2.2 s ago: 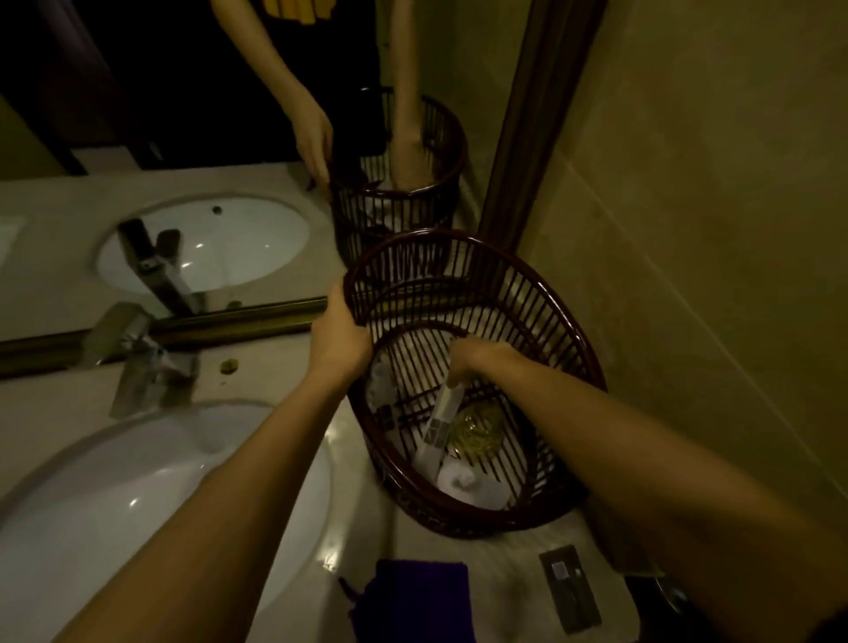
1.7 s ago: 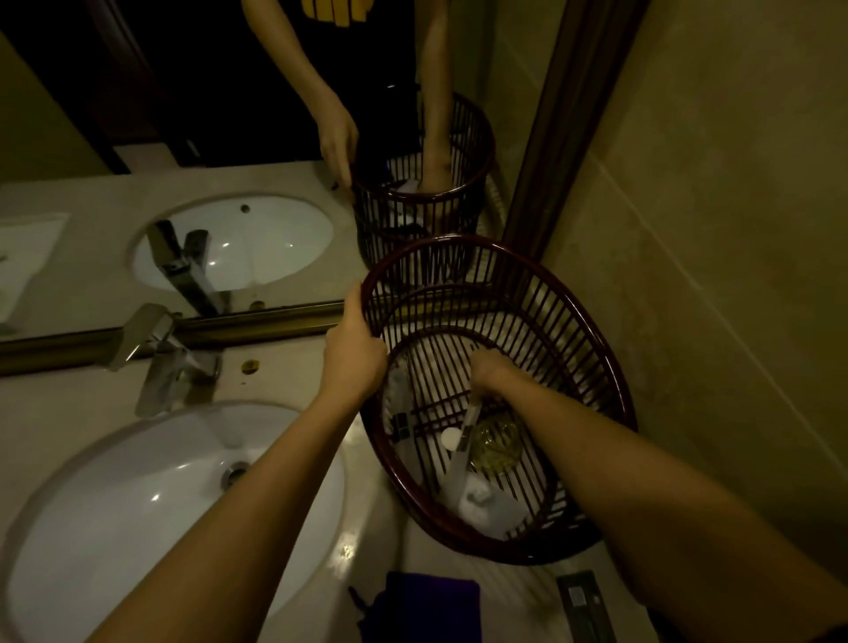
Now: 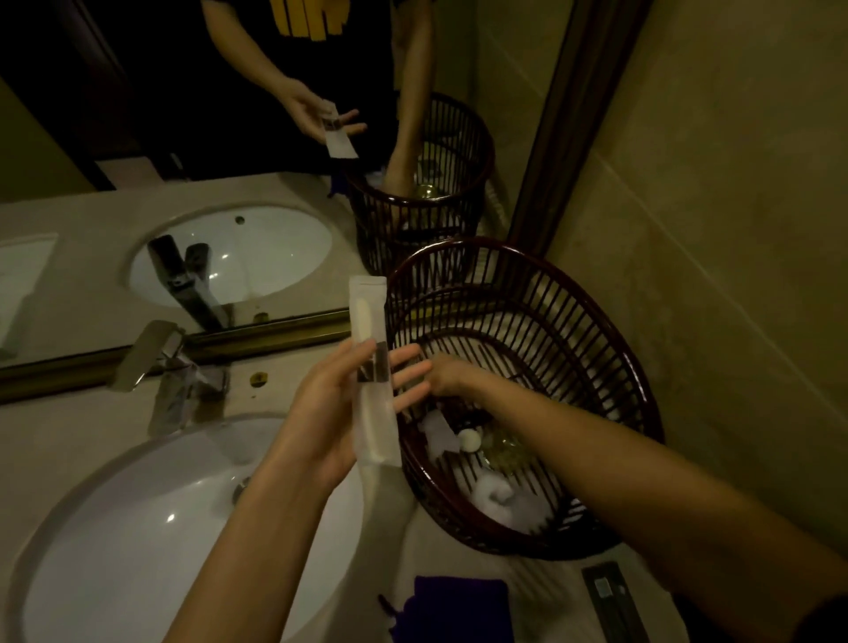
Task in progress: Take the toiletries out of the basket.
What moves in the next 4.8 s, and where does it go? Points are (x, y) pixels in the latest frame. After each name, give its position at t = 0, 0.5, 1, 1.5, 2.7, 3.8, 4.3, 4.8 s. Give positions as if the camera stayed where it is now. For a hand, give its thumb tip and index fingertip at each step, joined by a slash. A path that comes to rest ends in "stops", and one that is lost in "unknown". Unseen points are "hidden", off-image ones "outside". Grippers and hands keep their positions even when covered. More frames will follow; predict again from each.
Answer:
long white comb packet: (374, 371) (416, 360) hidden hidden hidden hidden hidden hidden
long white toothbrush packet: (431, 418) (462, 358) (415, 383) (408, 379) (426, 407) (407, 388) (411, 388) (406, 398)
small white sachet: (509, 502) (509, 502) (509, 502) (516, 503) (413, 368) (404, 370) (411, 370) (404, 383)
small round white soap: (469, 440) (469, 440) (469, 440) (469, 440) (469, 440) hidden (465, 296) (402, 359)
left hand: (380, 344)/(386, 327) (398, 308)/(444, 311) (421, 361)/(409, 325) (416, 359)/(405, 323) (369, 317)/(426, 320) (416, 364)/(413, 332) (422, 355)/(419, 329) (398, 336)/(424, 334)
right hand: (418, 394)/(418, 393) (432, 318)/(449, 315) (460, 356)/(461, 351) (495, 484)/(470, 468) (410, 323)/(405, 302) (444, 403)/(434, 382) (470, 293)/(472, 284) (433, 315)/(429, 317)

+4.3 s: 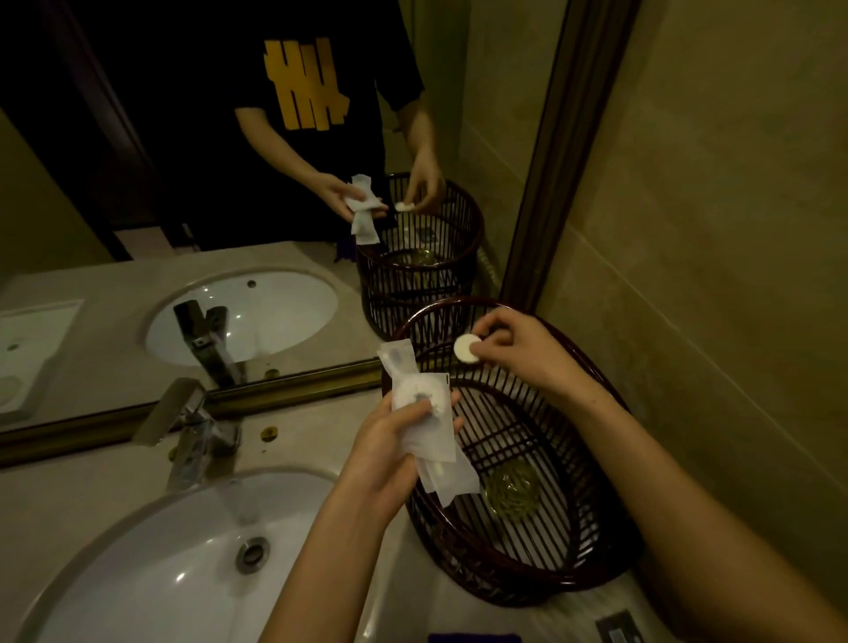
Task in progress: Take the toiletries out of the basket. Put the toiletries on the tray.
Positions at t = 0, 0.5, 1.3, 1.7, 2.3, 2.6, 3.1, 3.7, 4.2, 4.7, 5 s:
long white toothbrush packet: (429, 427) (427, 436) (444, 434) (407, 455) outside hidden outside outside outside outside outside
small white sachet: (425, 414) (421, 425) (424, 419) (377, 441) outside outside outside outside outside outside outside
small round white soap: (468, 349) (415, 405) (416, 408) (367, 429) outside outside outside outside outside outside outside
yellow glass cup: (511, 489) (511, 489) (515, 485) (484, 415) outside outside outside outside outside stops
left hand: (433, 401)/(428, 379) (411, 385)/(433, 383) (425, 404)/(425, 380) (378, 428)/(381, 395) outside outside outside outside outside outside outside
right hand: (472, 346)/(473, 338) (441, 365)/(438, 367) (500, 476)/(495, 461) (470, 410)/(469, 384) outside outside outside outside outside outside outside

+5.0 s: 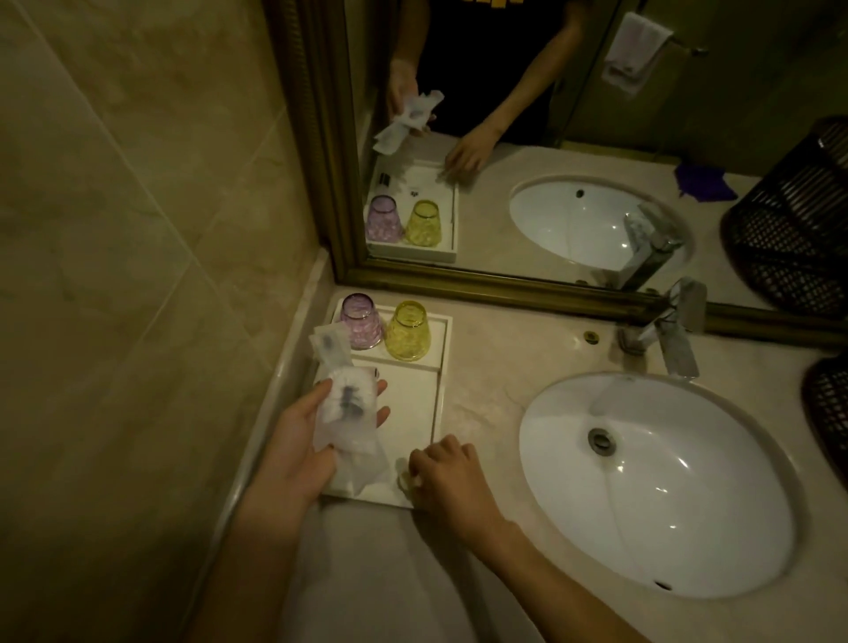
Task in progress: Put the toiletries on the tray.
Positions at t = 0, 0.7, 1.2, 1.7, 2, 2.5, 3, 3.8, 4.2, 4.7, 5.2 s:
long white comb packet: hidden hidden hidden hidden (350, 451) (332, 450) (349, 442) (350, 426) stops
long white toothbrush packet: (348, 411) (361, 414) (333, 443) (354, 439) (355, 437) (377, 420) (368, 445) (368, 445) (375, 437) (381, 429) (372, 430)
small white sachet: (348, 410) (402, 407) (405, 415) (416, 397) stops
left hand: (339, 382)/(372, 380) (368, 397)/(378, 375) (338, 425)/(345, 402) (354, 418)/(365, 404) (359, 424)/(366, 402) (338, 442)/(342, 425) (350, 435)/(361, 425) (363, 538)/(348, 495) (364, 536)/(349, 495) (398, 502)/(410, 462) (386, 522)/(382, 483)
right hand: (411, 483)/(413, 474) (414, 396)/(421, 411) (397, 397)/(408, 400) (422, 412)/(418, 387) (366, 425)/(378, 451) (394, 423)/(394, 439) (353, 400)/(359, 415) (370, 415)/(358, 407) (369, 415)/(354, 401) (392, 423)/(413, 420) (401, 416)/(394, 403)

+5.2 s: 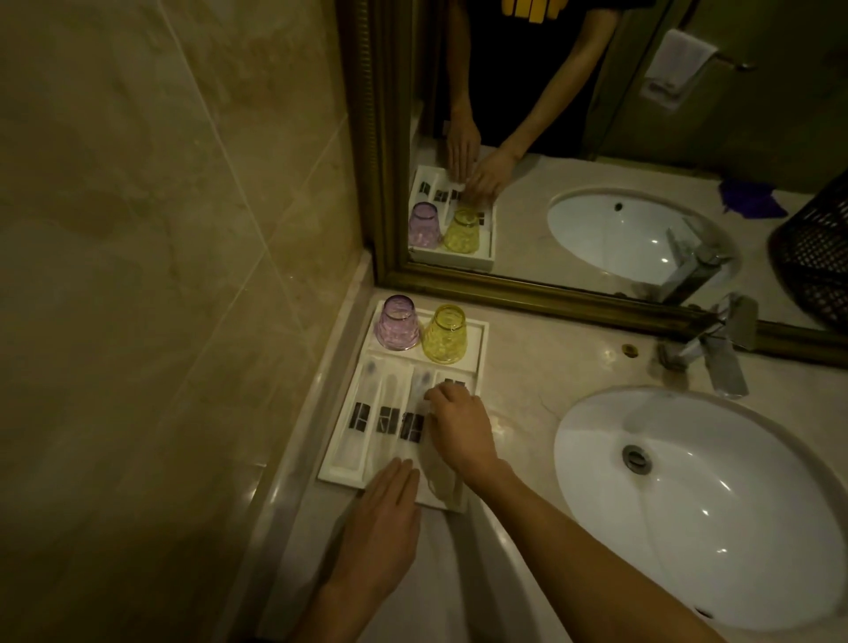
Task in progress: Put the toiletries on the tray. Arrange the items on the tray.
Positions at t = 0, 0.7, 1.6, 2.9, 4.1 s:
left hand: (420, 520)/(417, 481) (407, 482)/(394, 444) (418, 500)/(412, 458) (464, 541)/(461, 505) (441, 472)/(439, 427)
right hand: (437, 416)/(431, 404) (418, 418)/(394, 386) (444, 414)/(425, 378) (464, 399)/(456, 380) (446, 334)/(458, 304)

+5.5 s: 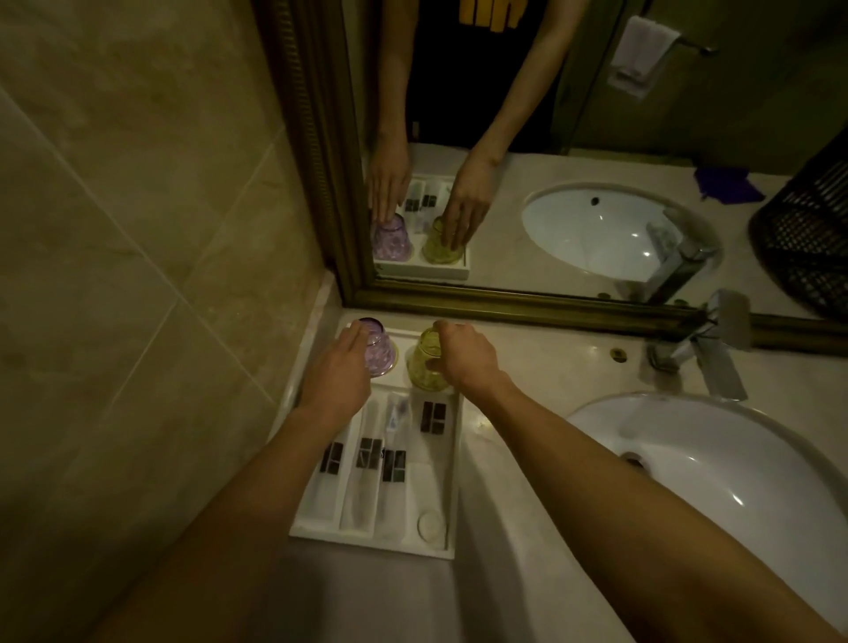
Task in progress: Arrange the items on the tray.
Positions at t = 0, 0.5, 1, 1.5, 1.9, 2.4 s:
left hand: (355, 373)/(360, 330) (357, 374)/(359, 326) (359, 373)/(372, 335) (367, 352)/(375, 326) (372, 346)/(381, 319) (369, 343)/(383, 326)
right hand: (428, 366)/(440, 332) (427, 364)/(438, 325) (477, 383)/(492, 334) (434, 365)/(441, 318) (438, 358)/(440, 322) (438, 358)/(438, 320)

